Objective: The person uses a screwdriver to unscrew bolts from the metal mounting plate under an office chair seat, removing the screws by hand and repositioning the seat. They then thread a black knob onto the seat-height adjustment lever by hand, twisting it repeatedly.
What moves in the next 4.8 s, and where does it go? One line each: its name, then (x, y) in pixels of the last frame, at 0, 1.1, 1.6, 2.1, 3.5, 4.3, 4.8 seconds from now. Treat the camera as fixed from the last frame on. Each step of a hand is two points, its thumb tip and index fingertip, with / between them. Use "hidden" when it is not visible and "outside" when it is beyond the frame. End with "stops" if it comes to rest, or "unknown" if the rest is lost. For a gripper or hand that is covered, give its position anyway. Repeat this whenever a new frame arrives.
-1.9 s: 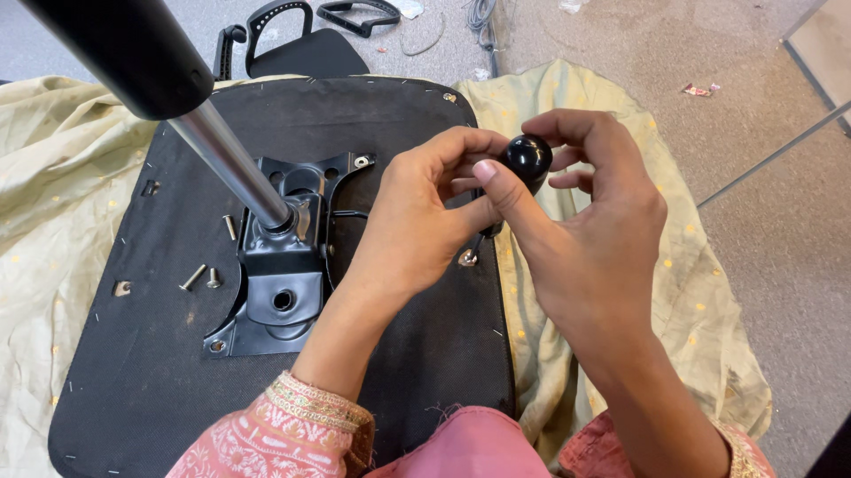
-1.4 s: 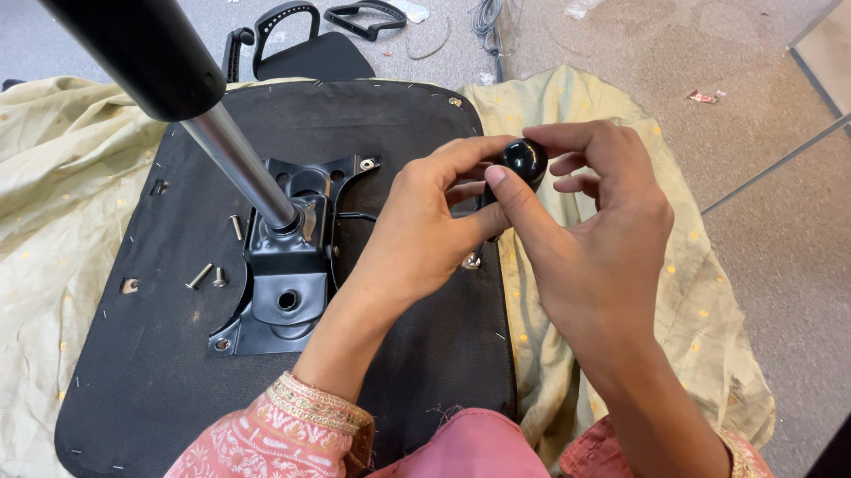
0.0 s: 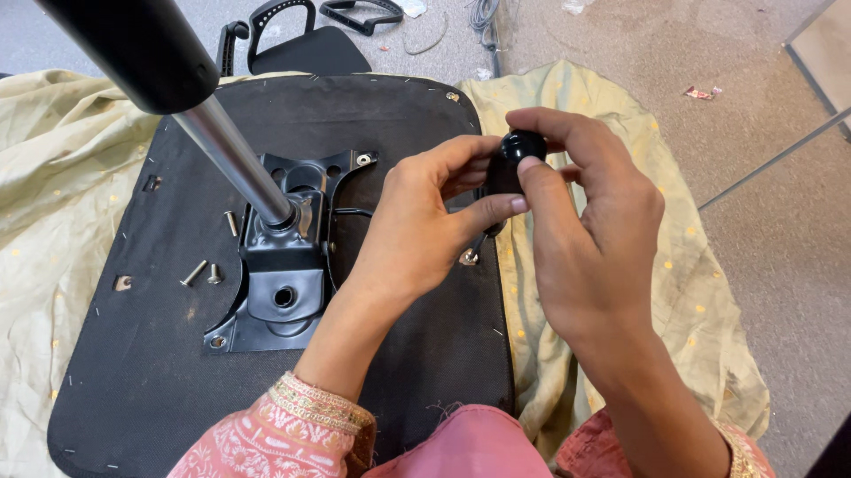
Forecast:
left hand: (517, 205)/(512, 150) (519, 200)/(506, 160) (516, 213)/(513, 156) (520, 209)/(515, 161) (519, 211)/(518, 160) (514, 207)/(512, 156) (505, 197)/(501, 137)
right hand: (528, 162)/(523, 117) (485, 154)/(547, 131) (516, 171)/(509, 131) (502, 158)/(537, 139) (472, 164)/(535, 134) (479, 164)/(528, 141) (512, 160)/(507, 102)

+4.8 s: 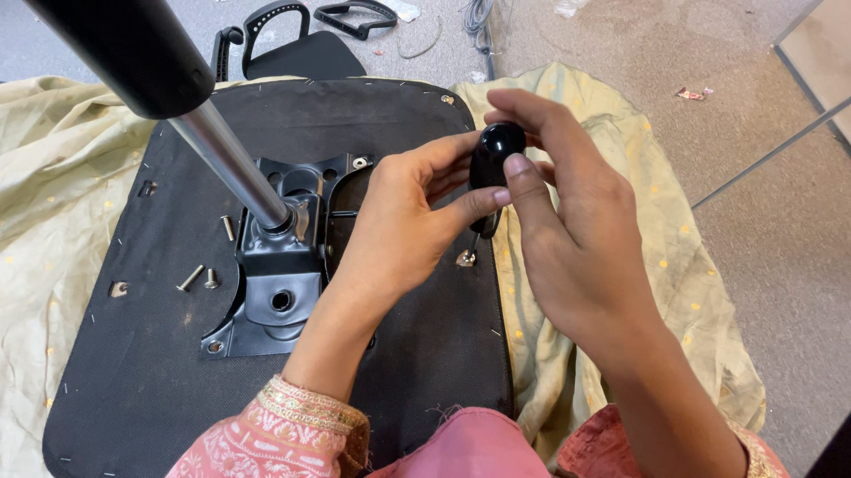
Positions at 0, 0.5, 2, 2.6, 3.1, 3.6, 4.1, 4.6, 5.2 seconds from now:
black-handled screwdriver: (491, 169) (489, 171) (499, 172) (510, 174) (502, 170) (502, 163) (492, 162) (501, 160) (494, 167)
left hand: (502, 199)/(496, 139) (502, 199)/(496, 142) (507, 205)/(508, 147) (509, 207)/(500, 157) (510, 199)/(511, 144) (512, 188)/(513, 142) (506, 184)/(502, 140) (511, 194)/(502, 150) (517, 204)/(490, 175)
right hand: (508, 162)/(503, 104) (497, 166)/(497, 112) (500, 166)/(508, 120) (476, 169)/(542, 137) (518, 171)/(510, 112) (499, 148)/(542, 125) (493, 146)/(523, 88) (515, 150)/(511, 103) (493, 152)/(506, 112)

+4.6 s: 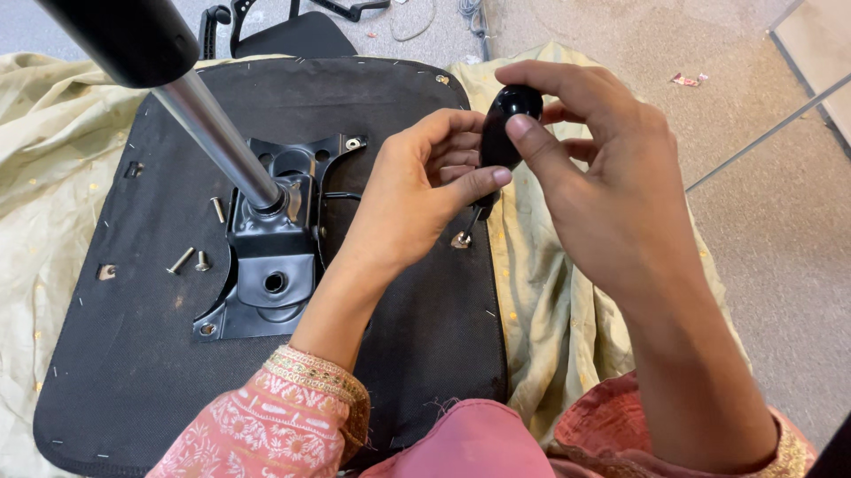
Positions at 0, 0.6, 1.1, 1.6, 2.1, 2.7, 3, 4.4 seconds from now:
left hand: (508, 177)/(499, 132) (514, 189)/(487, 158) (508, 180)/(492, 150) (509, 184)/(501, 136) (507, 189)/(485, 146) (500, 186)/(489, 156) (514, 200)/(480, 173) (505, 186)/(470, 168)
right hand: (513, 130)/(509, 80) (491, 132)/(504, 91) (482, 124)/(516, 77) (520, 119)/(505, 81) (477, 134)/(510, 98) (480, 124)/(509, 66) (472, 140)/(505, 100) (469, 135)/(523, 98)

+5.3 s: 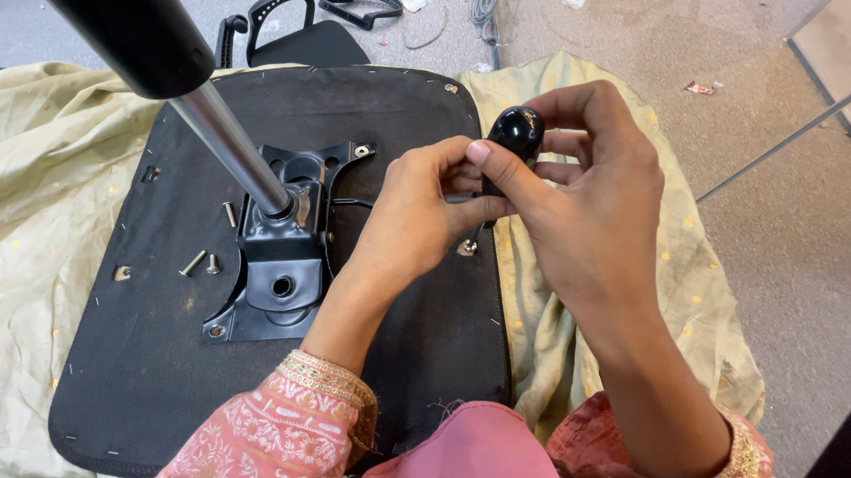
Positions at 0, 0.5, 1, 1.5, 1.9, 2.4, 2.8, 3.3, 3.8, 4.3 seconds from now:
black-handled screwdriver: (504, 157) (493, 155) (490, 155) (501, 149) (494, 154) (495, 152) (487, 155) (498, 153) (494, 157) (487, 158)
left hand: (509, 203)/(500, 174) (501, 199)/(499, 165) (506, 198)/(498, 166) (500, 193)/(492, 165) (501, 199)/(501, 158) (502, 192)/(491, 154) (500, 193)/(502, 147) (498, 194)/(497, 160) stops
right hand: (482, 150)/(525, 120) (504, 149)/(522, 78) (487, 148)/(505, 100) (483, 146)/(541, 92) (489, 142)/(518, 98) (473, 152)/(520, 99) (494, 151)/(490, 88) (478, 148)/(541, 97) (496, 144)/(515, 97) (500, 155)/(497, 96)

